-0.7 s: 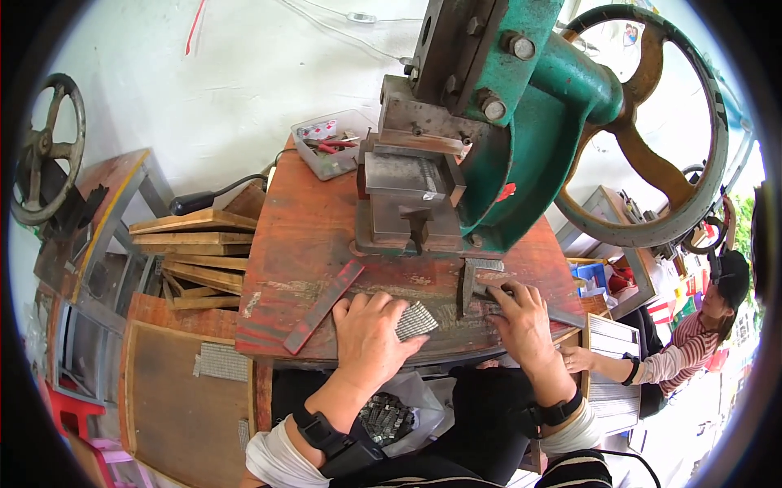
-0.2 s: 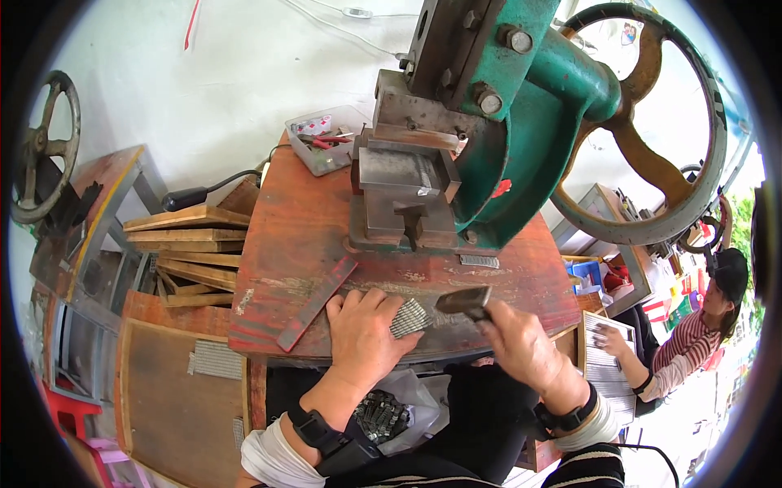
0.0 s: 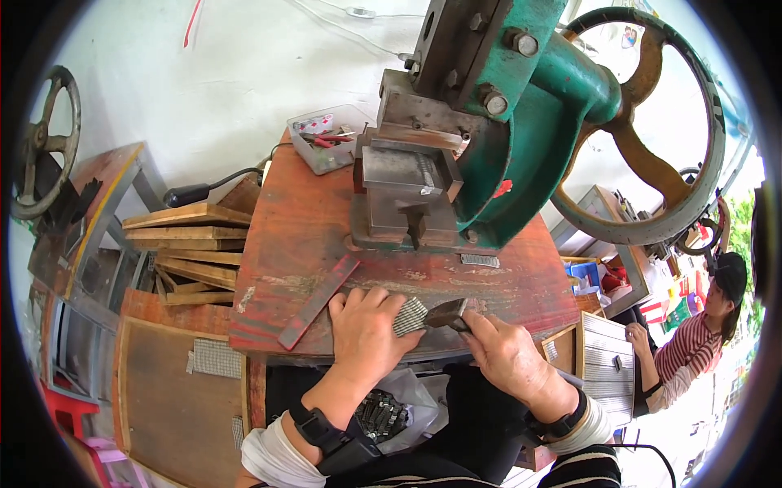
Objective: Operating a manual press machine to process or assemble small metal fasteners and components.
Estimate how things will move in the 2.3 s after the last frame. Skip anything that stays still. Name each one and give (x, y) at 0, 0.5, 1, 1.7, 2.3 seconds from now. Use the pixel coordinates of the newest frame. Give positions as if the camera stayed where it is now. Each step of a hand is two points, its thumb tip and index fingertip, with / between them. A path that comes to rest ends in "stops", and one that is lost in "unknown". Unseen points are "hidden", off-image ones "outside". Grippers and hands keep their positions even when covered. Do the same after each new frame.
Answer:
metal hammer: (459, 318) (484, 307) (470, 319) (471, 290) (474, 289)
right hand: (465, 339)/(463, 315) (480, 334)/(478, 298) (473, 347)/(472, 304) (480, 305)/(474, 278) (449, 340)/(432, 317)

